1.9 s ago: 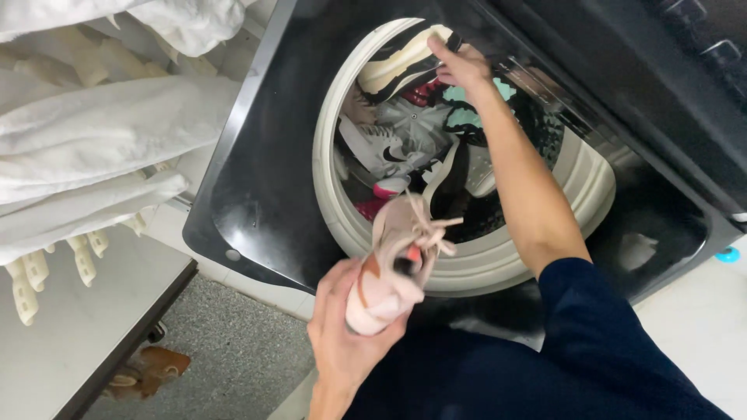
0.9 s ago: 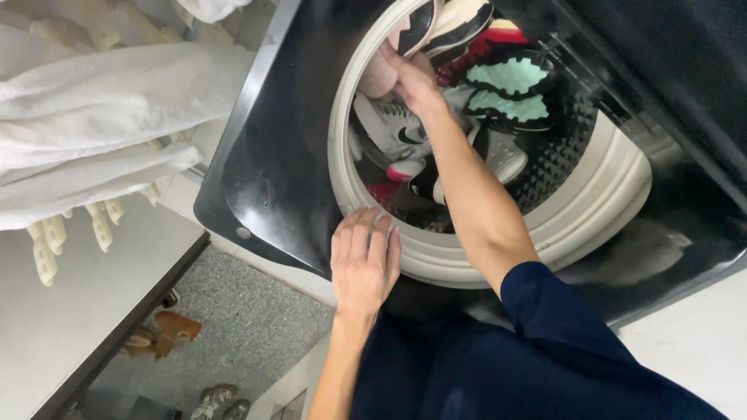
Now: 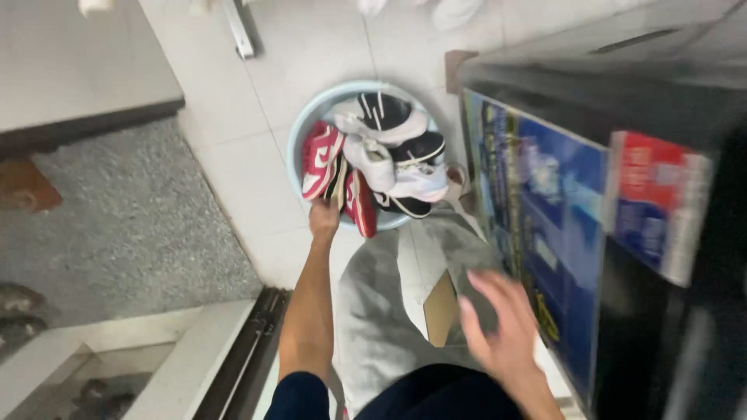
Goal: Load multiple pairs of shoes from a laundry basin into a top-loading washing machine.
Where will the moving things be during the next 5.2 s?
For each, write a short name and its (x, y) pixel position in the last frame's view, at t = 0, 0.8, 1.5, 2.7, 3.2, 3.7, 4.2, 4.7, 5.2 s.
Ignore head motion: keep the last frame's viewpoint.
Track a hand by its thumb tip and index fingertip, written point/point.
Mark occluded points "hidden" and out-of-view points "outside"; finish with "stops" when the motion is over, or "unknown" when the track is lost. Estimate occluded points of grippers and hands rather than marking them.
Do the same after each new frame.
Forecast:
light grey-white sneaker: (370, 161) (325, 220) outside (623, 287) stops
lavender sneaker with pink-tipped sole: (418, 181) (381, 223) outside (741, 334) (643, 317) (727, 324) (686, 314) (673, 312) (673, 312)
red and white sneaker: (320, 159) (320, 159) (320, 159) (320, 159) (320, 159) (320, 159) (320, 159) (320, 159) (304, 164)
left hand: (336, 197)/(326, 200) (342, 239)/(319, 233) outside (720, 272)/(660, 265) (672, 283)/(645, 288) outside/(730, 297) (710, 305)/(677, 272) (410, 266)/(421, 270) (320, 197)/(295, 177)
right hand: (469, 299)/(480, 276) (404, 253)/(420, 248) outside outside/(726, 372) outside outside outside (510, 405)/(496, 401) (408, 179)/(420, 160)

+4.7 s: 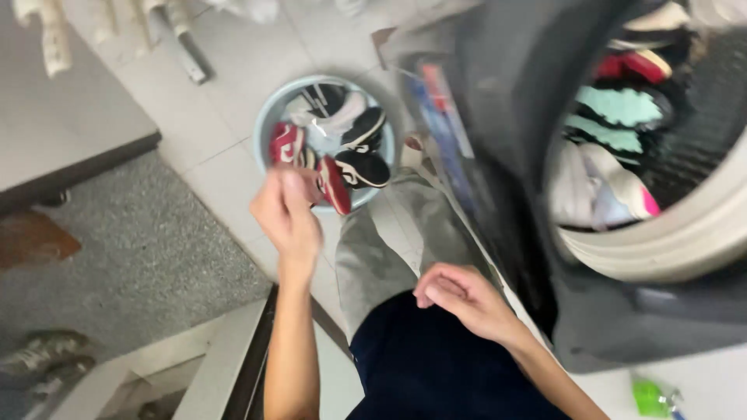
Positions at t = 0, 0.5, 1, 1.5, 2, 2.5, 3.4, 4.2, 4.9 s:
red and white sneaker: (286, 146) (270, 156) (257, 178) (472, 317) (683, 169) (533, 167) hidden hidden (526, 210)
red and white sneaker: (333, 184) (333, 184) (333, 184) (333, 184) (333, 184) (333, 184) (333, 184) (346, 224) (666, 160)
black running shoe with cream sole: (307, 160) (307, 160) (307, 160) (307, 160) (307, 160) (307, 160) (307, 160) (275, 231) (410, 269)
left hand: (299, 177)/(318, 184) (296, 184)/(269, 172) (282, 208)/(263, 191) (447, 414)/(429, 380) (530, 270)/(542, 209) (525, 254)/(538, 204) (305, 204)/(295, 202) (268, 249)/(263, 243) (381, 363)/(360, 308)
right hand: (431, 284)/(424, 287) (364, 146)/(370, 126) (313, 208)/(322, 198) (467, 346)/(435, 281) (649, 202)/(670, 148) (515, 215)/(516, 159) (347, 204)/(351, 194) (366, 249)/(367, 233) (661, 202)/(689, 168)

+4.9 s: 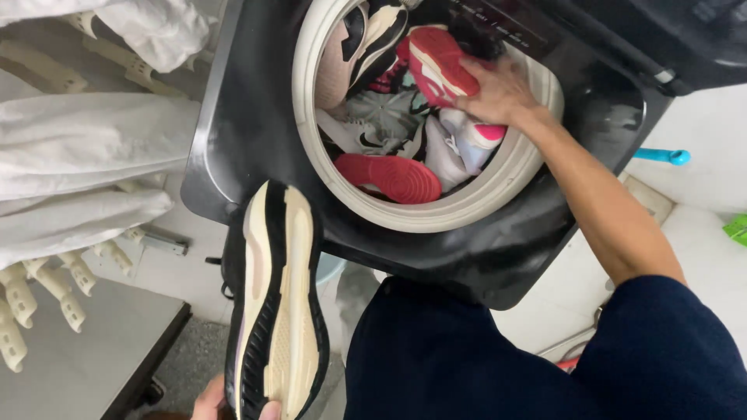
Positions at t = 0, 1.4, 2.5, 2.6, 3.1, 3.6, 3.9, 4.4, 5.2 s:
red and white sneaker: (441, 68) (425, 97) hidden hidden hidden (416, 84) stops
black running shoe with cream sole: (274, 301) (378, 104) hidden hidden hidden (380, 89) stops
black and cream Nike sneaker: (299, 235) (299, 235) (299, 235) (299, 235) (292, 265) outside (310, 271) (431, 123) (415, 105)
black and cream Nike sneaker: (285, 203) (285, 203) (285, 203) (291, 212) (291, 240) (390, 296) (583, 201) (598, 194) (579, 187)
left hand: (273, 390)/(243, 356) (421, 64)/(387, 53) (313, 259)/(318, 262) (332, 238)/(339, 241) (306, 271)/(309, 277) outside (187, 305)/(183, 283) (386, 109)/(363, 102) (431, 120)/(411, 71)
right hand: (457, 102)/(463, 59) (440, 85)/(414, 57) (292, 218)/(288, 203) (297, 198)/(304, 180) (306, 241)/(304, 227) (500, 329)/(498, 295) (668, 284)/(665, 251) (679, 268)/(674, 244) (666, 250)/(654, 227)

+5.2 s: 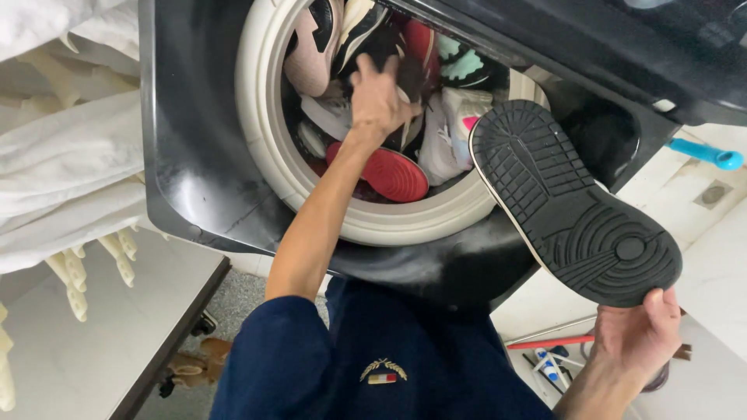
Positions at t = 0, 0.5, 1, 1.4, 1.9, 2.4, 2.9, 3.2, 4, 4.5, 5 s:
black and cream Nike sneaker: (397, 99) (363, 102) (364, 125) (368, 119) (373, 113) (371, 112) (373, 113) (379, 123) (347, 127) hidden hidden
black and cream Nike sneaker: (572, 204) (491, 171) (420, 119) (395, 109) (421, 77) (422, 76) (425, 108) (420, 115) (414, 118) (429, 121) (429, 121)
all-white sneaker: (313, 175) (313, 175) (313, 175) (313, 175) (313, 175) (313, 175) (313, 175) (313, 175) (313, 175) (313, 175) (331, 181)
white Nike sneaker with black swoosh: (296, 172) (296, 172) (296, 172) (296, 172) (296, 172) (296, 172) (296, 172) (296, 172) (296, 172) (296, 172) (313, 175)
left hand: (415, 115)/(393, 58) (361, 92)/(315, 70) (355, 94)/(336, 58) (353, 56)/(335, 40) (371, 113)/(348, 62) (349, 130)/(376, 90) (356, 137)/(380, 101) (370, 126)/(384, 114) (368, 159)/(360, 109) (253, 287)/(259, 284) (301, 185)/(283, 176)
right hand: (655, 295)/(652, 262) (542, 227)/(563, 195) (478, 138)/(463, 98) (454, 165)/(499, 110) (406, 130)/(455, 52) (405, 123)/(451, 64) (430, 137)/(451, 80) (431, 141)/(432, 87) (420, 152)/(438, 85) (331, 294)/(318, 285) (330, 189)/(319, 179)

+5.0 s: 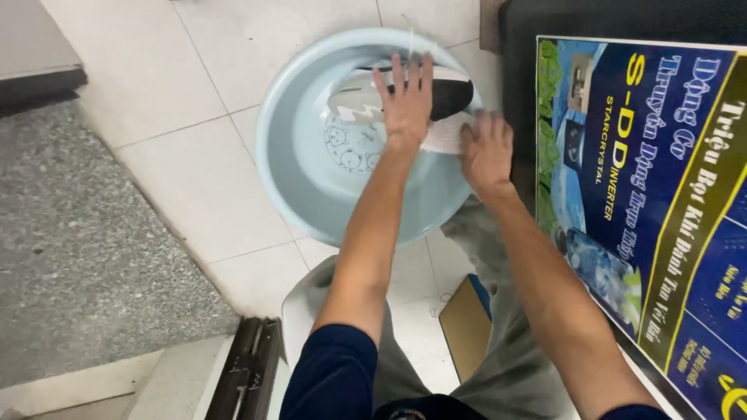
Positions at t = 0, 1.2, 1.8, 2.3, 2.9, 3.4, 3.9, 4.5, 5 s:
all-white sneaker: (444, 134) outside outside outside stops
white Nike sneaker with black swoosh: (399, 94) hidden hidden hidden outside outside outside outside outside
right hand: (463, 151)/(468, 122) outside outside unknown

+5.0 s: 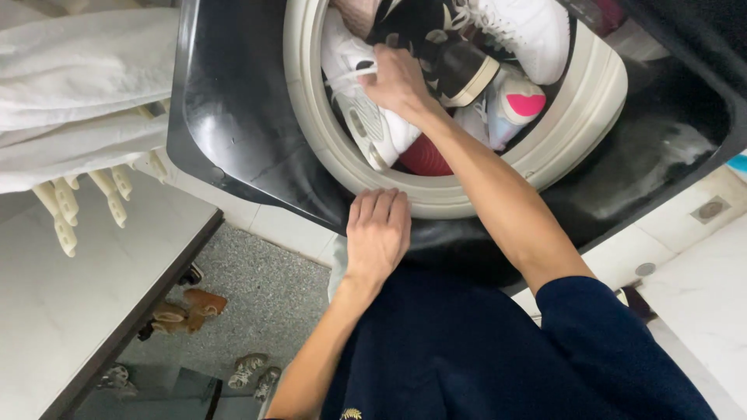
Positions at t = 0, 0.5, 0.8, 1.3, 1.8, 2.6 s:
red and white sneaker: (423, 156) (423, 156) (423, 156) (402, 134) (404, 149) (426, 127)
white Nike sneaker with black swoosh: (364, 93) (370, 89) (416, 91) (438, 60) (358, 91) (372, 91)
left hand: (406, 205)/(398, 187) (394, 156)/(389, 111) (418, 128)/(383, 92) (434, 114)/(397, 101) (471, 142)/(456, 120) (467, 183)/(460, 157)
right hand: (362, 80)/(375, 65) (381, 112)/(400, 67) (433, 67)/(430, 56) (476, 22)/(463, 28) (355, 98)/(361, 54) (381, 142)/(357, 97)

